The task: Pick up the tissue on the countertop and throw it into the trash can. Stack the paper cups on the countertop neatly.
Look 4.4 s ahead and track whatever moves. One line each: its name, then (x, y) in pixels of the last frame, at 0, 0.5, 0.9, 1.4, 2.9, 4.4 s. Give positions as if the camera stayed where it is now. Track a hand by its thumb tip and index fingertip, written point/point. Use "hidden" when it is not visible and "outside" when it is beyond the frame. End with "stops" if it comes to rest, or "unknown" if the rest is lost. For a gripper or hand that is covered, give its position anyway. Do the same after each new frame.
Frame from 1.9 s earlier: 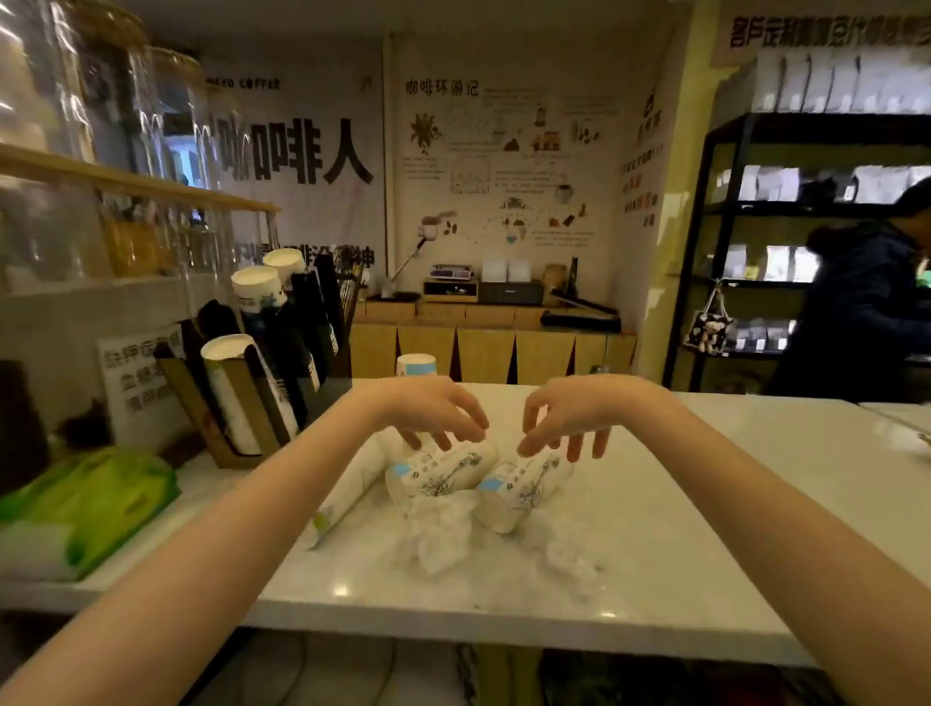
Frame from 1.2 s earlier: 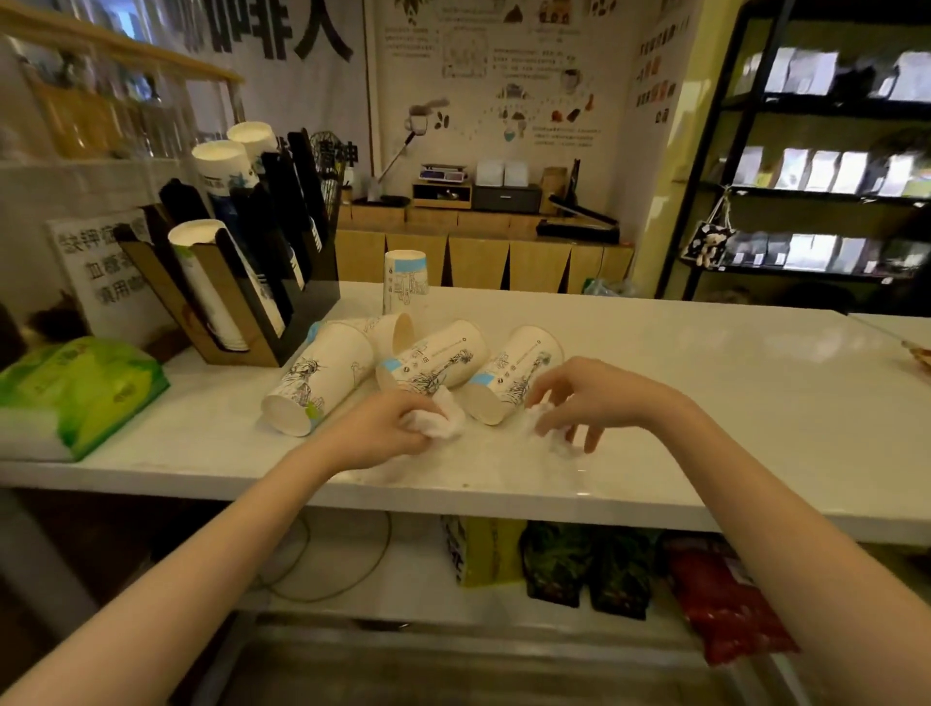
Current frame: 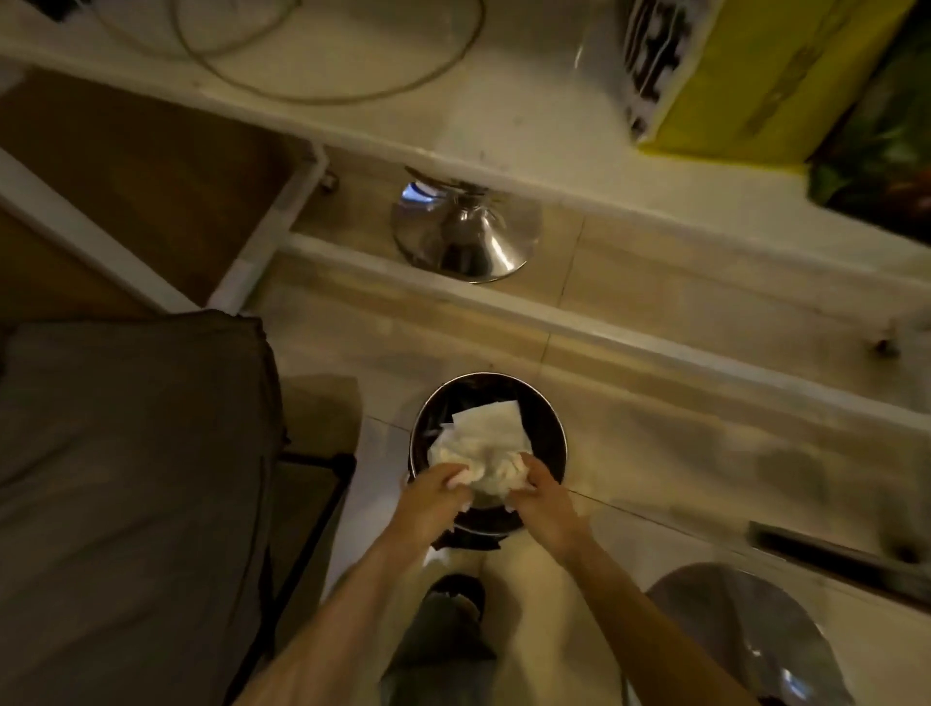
left hand: (468, 487)/(471, 467) (476, 500)/(474, 469) (677, 200)/(625, 156) unknown
right hand: (500, 485)/(501, 460) (529, 488)/(542, 437) (820, 244)/(803, 69) unknown

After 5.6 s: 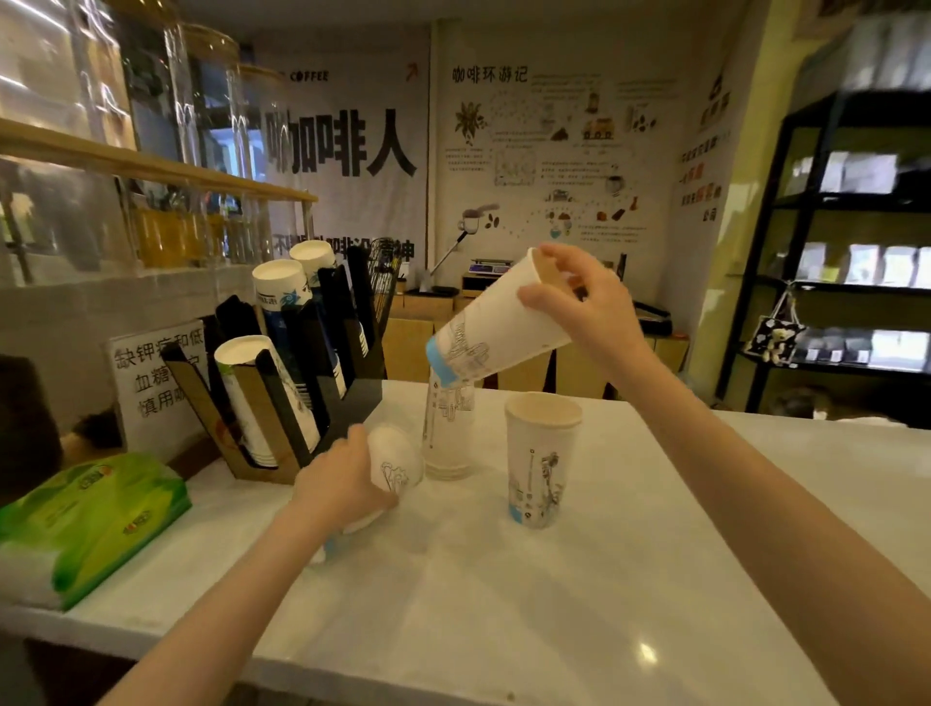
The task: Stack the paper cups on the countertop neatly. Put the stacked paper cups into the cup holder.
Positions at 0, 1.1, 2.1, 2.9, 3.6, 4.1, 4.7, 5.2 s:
white paper cup with blue patch: (540, 460) (546, 462) (540, 432) (481, 302) (447, 392) (453, 389) (474, 357) (349, 246)
white paper cup with green patch: (372, 477) (581, 318) hidden hidden hidden hidden hidden hidden
white paper cup with blue patch: (499, 320) (543, 407) hidden hidden hidden hidden hidden hidden
white paper cup with blue patch: (448, 425) (448, 425) (448, 425) (456, 428) (449, 470) (452, 471) hidden hidden
left hand: (400, 498)/(365, 431) (578, 338)/(522, 262) (544, 397)/(530, 363) (450, 358)/(412, 331) (417, 433)/(424, 419) (472, 469)/(430, 411) (430, 406)/(402, 361) (269, 292)/(248, 225)
right hand: (517, 285)/(533, 244) (519, 429)/(544, 354) (523, 465)/(552, 404) (472, 290)/(492, 245) (432, 372)/(445, 337) (441, 369)/(452, 335) (491, 338)/(497, 340) (395, 232)/(408, 236)

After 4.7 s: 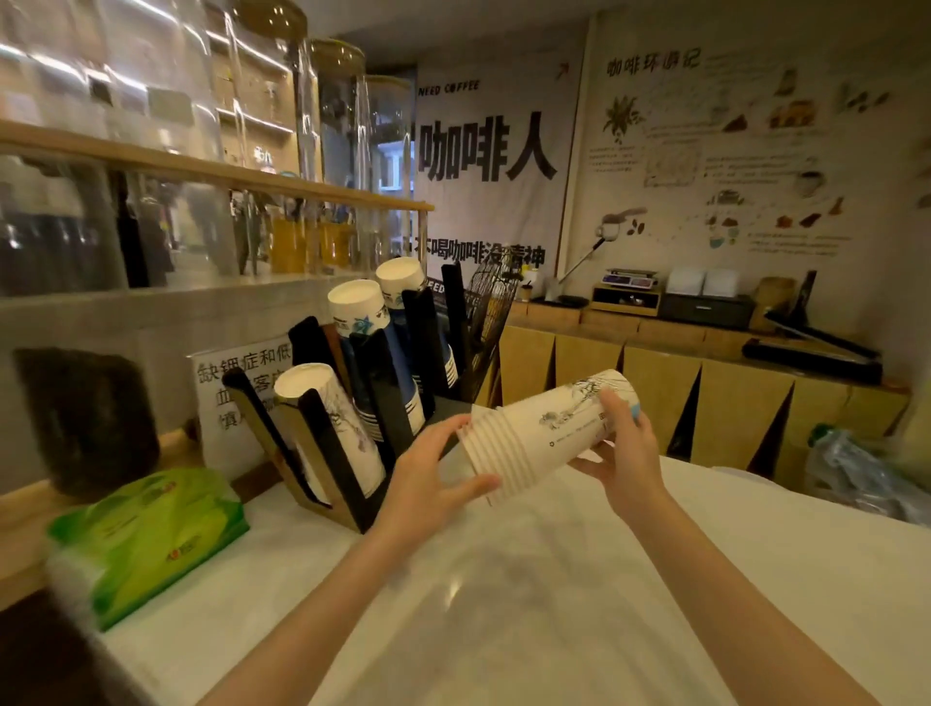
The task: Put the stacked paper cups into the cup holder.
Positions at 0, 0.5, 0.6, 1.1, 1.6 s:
white paper cup with blue patch: (567, 422) (425, 281) (397, 277) (329, 267) (288, 344)
left hand: (500, 479)/(475, 413) (312, 329)/(302, 248) (293, 336)/(288, 258) (274, 368)/(269, 292) (284, 413)/(286, 336)
right hand: (598, 394)/(608, 393) (474, 257)/(497, 260) (442, 247)/(475, 247) (328, 229)/(392, 194) (243, 327)/(291, 267)

